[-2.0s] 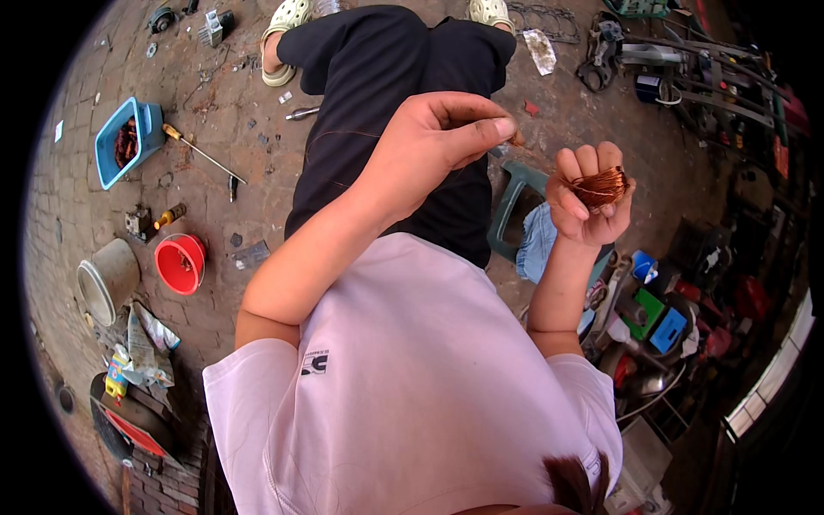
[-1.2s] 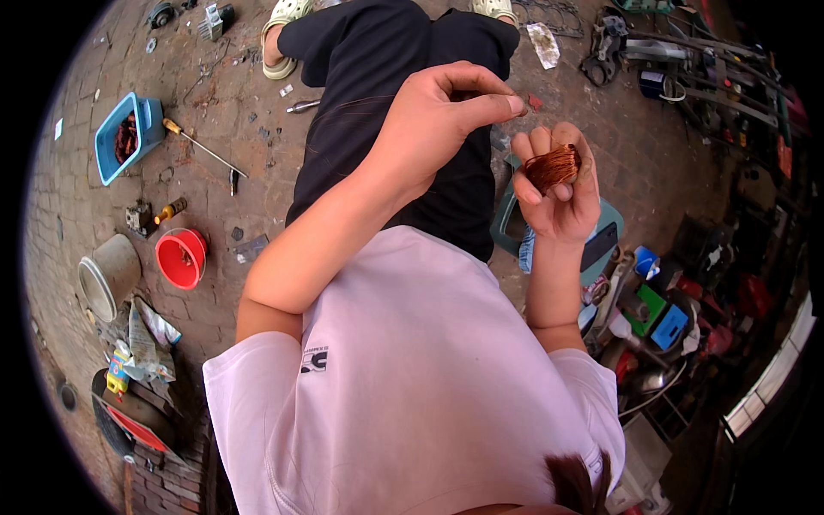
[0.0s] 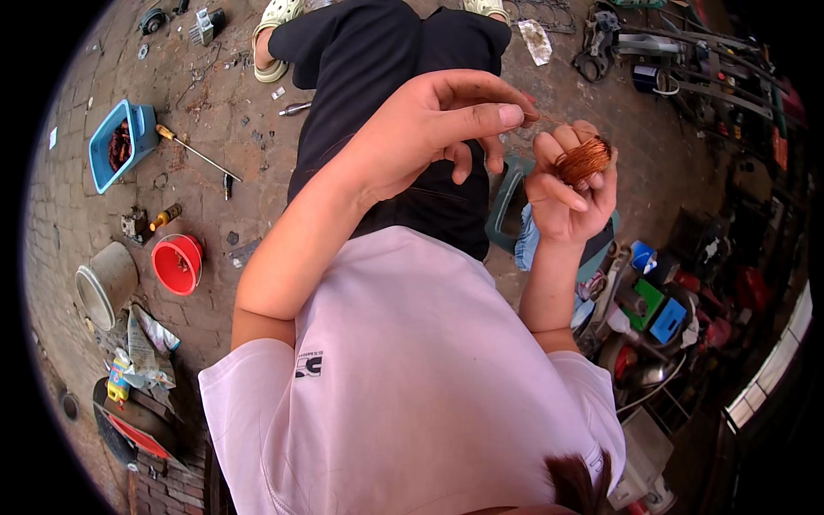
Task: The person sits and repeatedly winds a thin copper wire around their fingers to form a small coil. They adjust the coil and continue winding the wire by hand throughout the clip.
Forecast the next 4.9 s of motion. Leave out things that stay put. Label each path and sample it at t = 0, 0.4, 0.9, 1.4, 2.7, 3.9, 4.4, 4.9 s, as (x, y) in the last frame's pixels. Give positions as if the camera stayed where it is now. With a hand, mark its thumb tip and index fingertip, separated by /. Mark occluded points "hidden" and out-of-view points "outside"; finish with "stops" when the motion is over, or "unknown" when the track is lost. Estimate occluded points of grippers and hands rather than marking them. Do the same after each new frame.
copper wire coil: (582, 160) (592, 179) (576, 178) (633, 184) (620, 170) (617, 165) (582, 162) (585, 166)
left hand: (511, 113)/(524, 114) (455, 59)/(475, 62) (510, 117)/(498, 144) (414, 64)/(407, 101) (484, 131)/(504, 123) (501, 210)/(505, 175) (514, 155)/(514, 145) (478, 154)/(486, 147)
right hand: (614, 155)/(597, 156) (625, 170)/(604, 175) (618, 169)/(591, 179) (660, 190)/(644, 193) (649, 175)/(634, 173) (650, 175)/(632, 173) (621, 162)/(603, 162) (620, 161)/(600, 157)

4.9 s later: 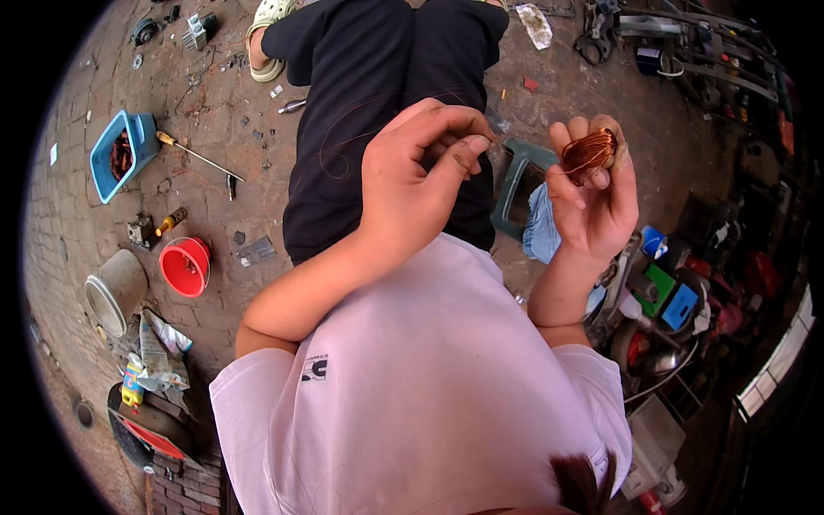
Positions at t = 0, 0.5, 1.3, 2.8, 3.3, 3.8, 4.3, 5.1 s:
copper wire coil: (588, 152) (615, 134) (612, 122) (556, 138) (551, 145) (546, 143) (546, 134) (551, 130)
left hand: (476, 143)/(484, 135) (475, 151)/(476, 152) (499, 170)/(503, 143) (469, 136)/(467, 135) (463, 128)/(455, 130) (465, 129)/(460, 129) (472, 131)/(468, 123) (479, 126)/(463, 100)
right hand: (626, 146)/(604, 141) (641, 137)/(626, 129) (647, 131)/(633, 117) (595, 139)/(566, 127) (594, 148)/(563, 144) (581, 146)/(559, 135) (579, 136)/(554, 128) (586, 126)/(561, 123)

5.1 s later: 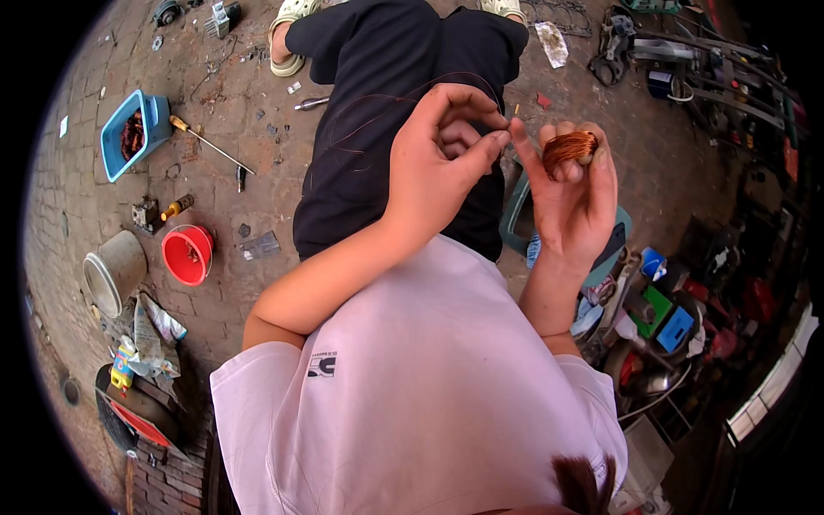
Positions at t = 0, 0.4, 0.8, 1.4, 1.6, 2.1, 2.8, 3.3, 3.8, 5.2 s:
copper wire coil: (569, 148) (566, 147) (565, 146) (548, 147) (548, 148) (536, 144) (521, 153) (591, 130) (587, 127) (600, 166)
left hand: (501, 138)/(487, 113) (502, 137)/(489, 117) (502, 134)/(489, 121) (490, 139)/(471, 123) (484, 132)/(465, 120) (488, 145)/(480, 129) (489, 135)/(485, 128) (491, 158)/(487, 156) (480, 170)/(478, 170) (450, 105)/(461, 110)
right hand: (601, 146)/(579, 142) (599, 148)/(578, 141) (595, 148)/(576, 141) (571, 153)/(552, 143) (567, 151)/(551, 146) (550, 148)/(534, 145) (540, 158)/(523, 151) (618, 130)/(597, 115) (622, 126)/(608, 123) (628, 167)/(616, 164)

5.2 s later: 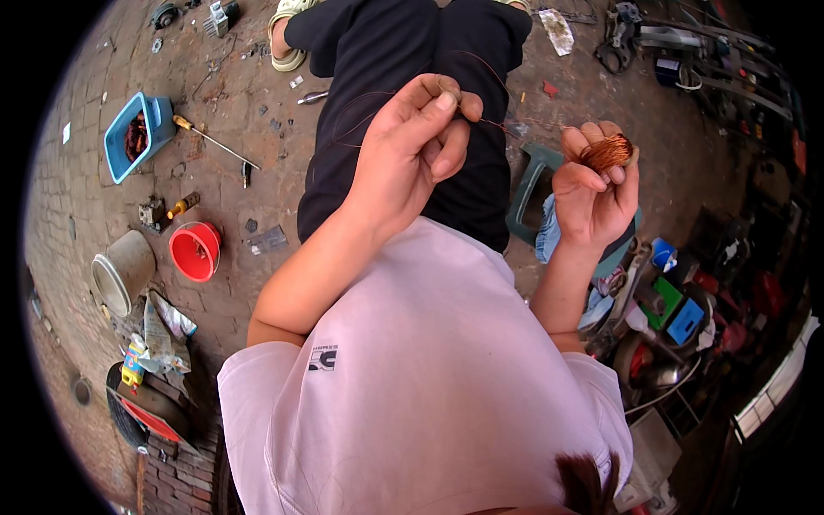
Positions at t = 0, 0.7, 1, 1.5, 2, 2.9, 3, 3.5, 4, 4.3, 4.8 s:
copper wire coil: (605, 153) (605, 152) (600, 151) (593, 152) (592, 152) (586, 152) (585, 156) (579, 164) (585, 165) (579, 167) (570, 181)
left hand: (447, 94)/(459, 98) (488, 134)/(508, 122) (506, 145)/(521, 155) (515, 157)/(521, 165) (508, 156)/(511, 160) (502, 162)/(506, 155) (502, 163)/(507, 155) (506, 156)/(510, 149) (502, 162)/(508, 141) (492, 187)/(514, 167) (495, 181)/(505, 176)
right hand: (635, 154)/(622, 152) (638, 151)/(623, 149) (631, 151)/(619, 151) (628, 149)/(611, 152) (625, 147)/(609, 153) (622, 148)/(602, 152) (624, 151)/(598, 152) (622, 158)/(590, 164) (628, 161)/(598, 167) (624, 161)/(595, 170) (617, 181)/(582, 184)

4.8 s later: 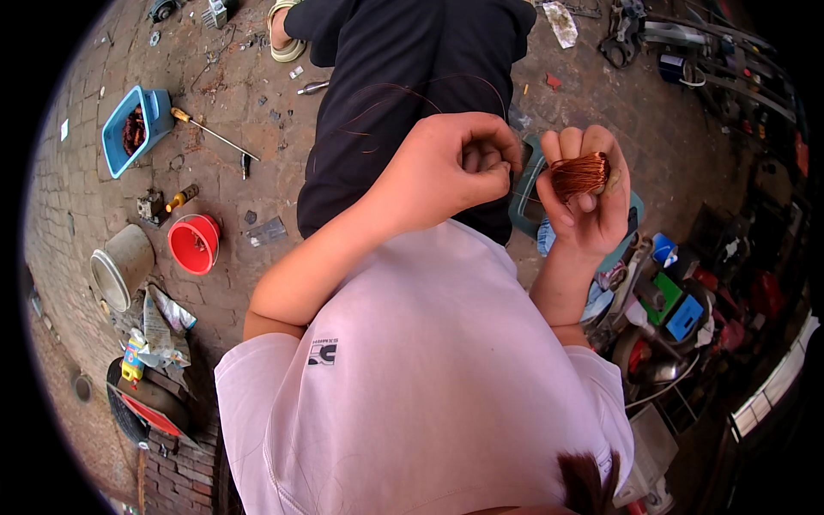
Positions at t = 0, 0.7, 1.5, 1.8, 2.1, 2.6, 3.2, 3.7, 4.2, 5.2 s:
copper wire coil: (578, 175) (599, 164) (646, 155) (643, 152) (643, 151) (636, 144) (632, 137) (638, 141) (645, 145) (662, 132)
left hand: (501, 173)/(511, 169) (510, 174)/(507, 169) (459, 127)/(470, 133) (517, 178)/(525, 144) (529, 183)/(537, 174) (528, 179)/(525, 182) (532, 159)/(535, 167) (528, 164)/(530, 170) (532, 172)/(536, 170) (421, 144)/(415, 160)
right hand: (626, 177)/(590, 179) (645, 168)/(612, 168) (676, 161)/(664, 165) unknown

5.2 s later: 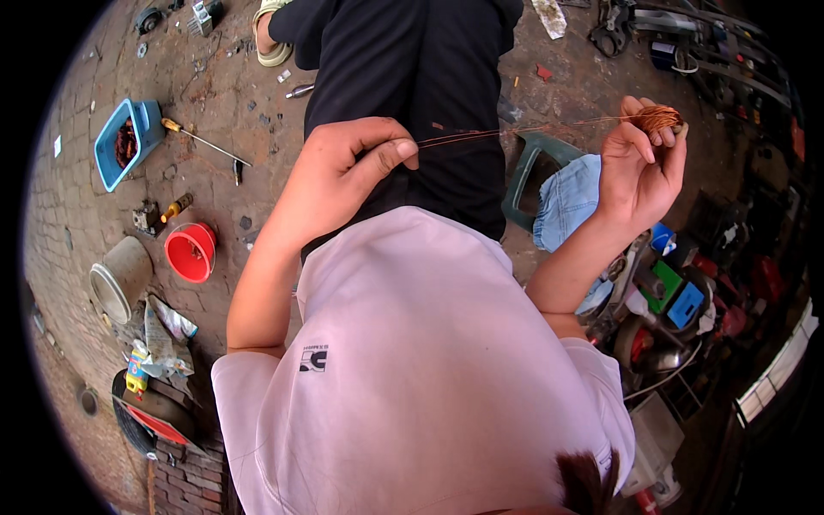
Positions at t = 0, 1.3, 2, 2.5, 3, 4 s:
copper wire coil: (654, 120) (591, 129) (577, 125) (577, 101) (550, 112) (540, 133)
left hand: (407, 143)/(402, 159) (427, 86)/(416, 34) (516, 150)/(517, 141) (508, 156)/(494, 163) (529, 183)/(507, 178) (507, 154)/(497, 157)
right hand: (686, 132)/(674, 131) (616, 128)/(589, 110) (609, 120)/(592, 125) (603, 103)/(590, 97) (553, 118)/(544, 108) (574, 132)/(551, 116)

